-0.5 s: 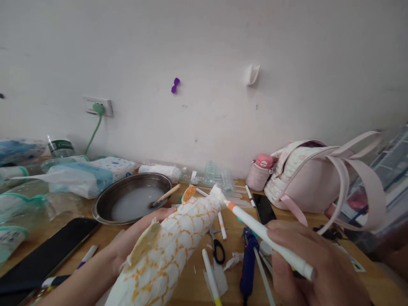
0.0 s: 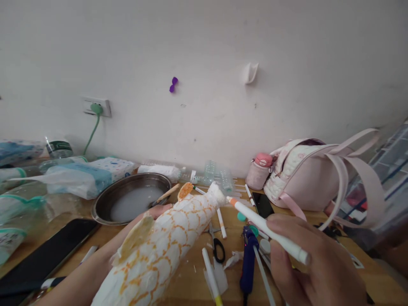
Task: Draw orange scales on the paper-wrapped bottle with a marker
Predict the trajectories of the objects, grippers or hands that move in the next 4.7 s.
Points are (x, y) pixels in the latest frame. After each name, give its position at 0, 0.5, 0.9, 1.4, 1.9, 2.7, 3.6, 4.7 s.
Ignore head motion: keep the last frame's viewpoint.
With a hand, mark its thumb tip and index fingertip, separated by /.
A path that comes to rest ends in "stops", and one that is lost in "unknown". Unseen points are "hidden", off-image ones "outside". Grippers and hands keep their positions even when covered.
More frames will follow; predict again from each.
paper-wrapped bottle fish with orange scales: hidden (171, 247) (183, 246) (183, 238) (181, 238) (184, 231) (188, 215) (168, 192)
white marker with orange tip: (266, 228) (265, 228) (270, 228) (261, 232) (251, 237) (245, 227) (257, 224) (263, 226)
right hand: (272, 242)/(265, 227) (277, 242)/(271, 226) (274, 244)/(269, 228) (268, 247)/(258, 230) (262, 246)/(250, 233) (261, 241)/(249, 226) (266, 236)/(255, 222) (278, 237)/(267, 226)

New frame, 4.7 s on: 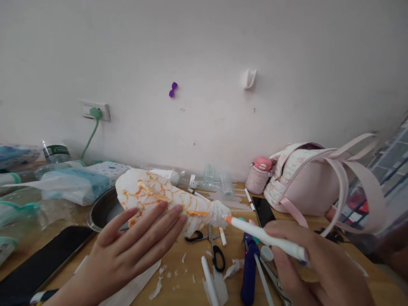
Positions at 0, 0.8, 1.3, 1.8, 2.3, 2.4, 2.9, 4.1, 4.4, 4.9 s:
paper-wrapped bottle fish with orange scales: (167, 200) (165, 205) (166, 206) (169, 205) (170, 204) (172, 205) (182, 221) (184, 232) stops
white marker with orange tip: (265, 237) (274, 240) (281, 245) (270, 240) (269, 235) (266, 239) (267, 235) (254, 235) (254, 234) (253, 230)
left hand: (152, 230)/(186, 222) (153, 238)/(190, 236) (151, 239)/(190, 240) (144, 236)/(189, 231) (161, 238)/(187, 224) (159, 238)/(187, 223) (169, 234)/(185, 216) (177, 247)/(184, 221) (177, 247)/(182, 220) (182, 249)/(181, 220)
right hand: (280, 250)/(270, 238) (283, 245)/(273, 237) (289, 249)/(278, 240) (284, 250)/(274, 241) (274, 248)/(267, 238) (273, 250)/(266, 239) (273, 249)/(266, 237) (266, 247)/(256, 233) (265, 247)/(257, 231) (265, 243)/(256, 230)

